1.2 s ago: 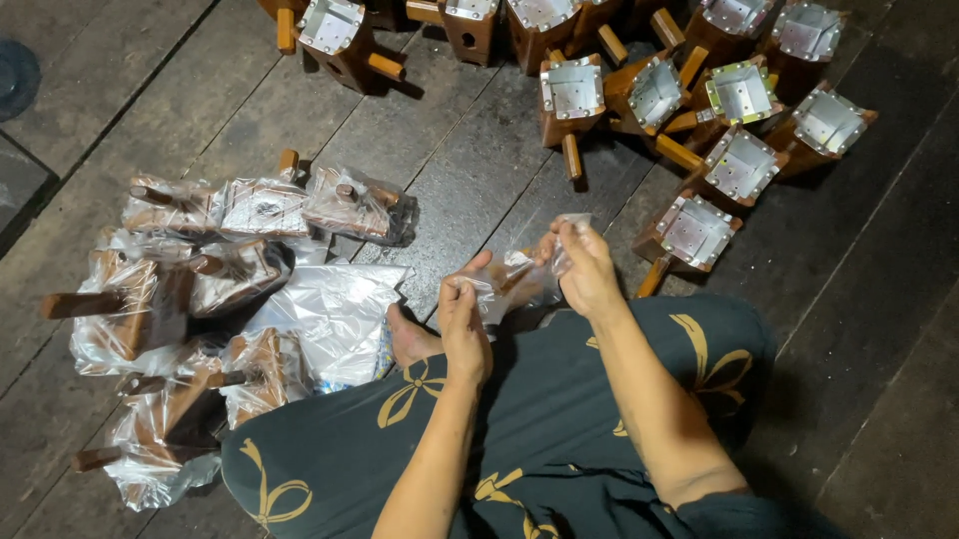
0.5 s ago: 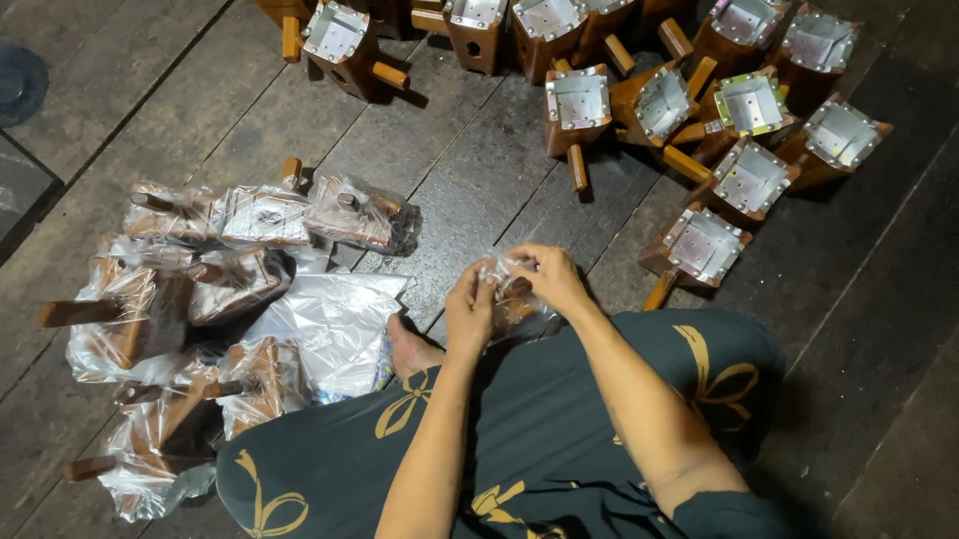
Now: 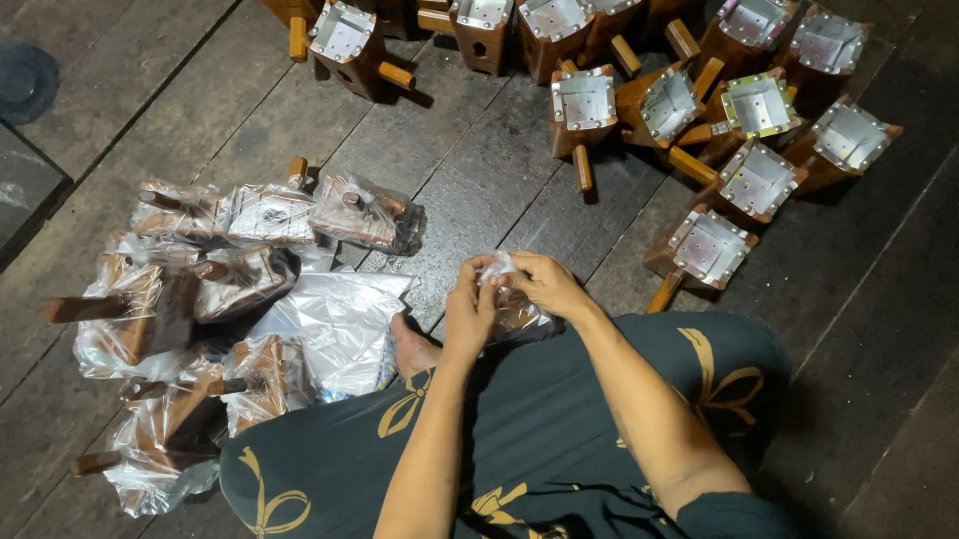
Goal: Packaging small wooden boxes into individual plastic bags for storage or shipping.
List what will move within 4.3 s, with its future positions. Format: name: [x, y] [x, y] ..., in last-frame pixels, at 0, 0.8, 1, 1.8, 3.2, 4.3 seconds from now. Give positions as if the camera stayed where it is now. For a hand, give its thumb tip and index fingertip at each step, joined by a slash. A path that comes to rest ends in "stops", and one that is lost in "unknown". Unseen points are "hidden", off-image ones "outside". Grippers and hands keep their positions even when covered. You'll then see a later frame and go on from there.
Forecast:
wooden box in clear plastic bag: [514, 305] [500, 321] [495, 320] [505, 317] [503, 311] [489, 320]
left hand: [493, 281]/[494, 261] [483, 296]/[467, 258] [473, 290]/[455, 255] [473, 293]/[476, 287] [489, 282]/[487, 278] [477, 295]/[473, 273]
right hand: [497, 278]/[491, 264] [498, 302]/[487, 307] [512, 301]/[488, 293] [507, 285]/[496, 282] [495, 266]/[488, 267] [490, 289]/[488, 284]

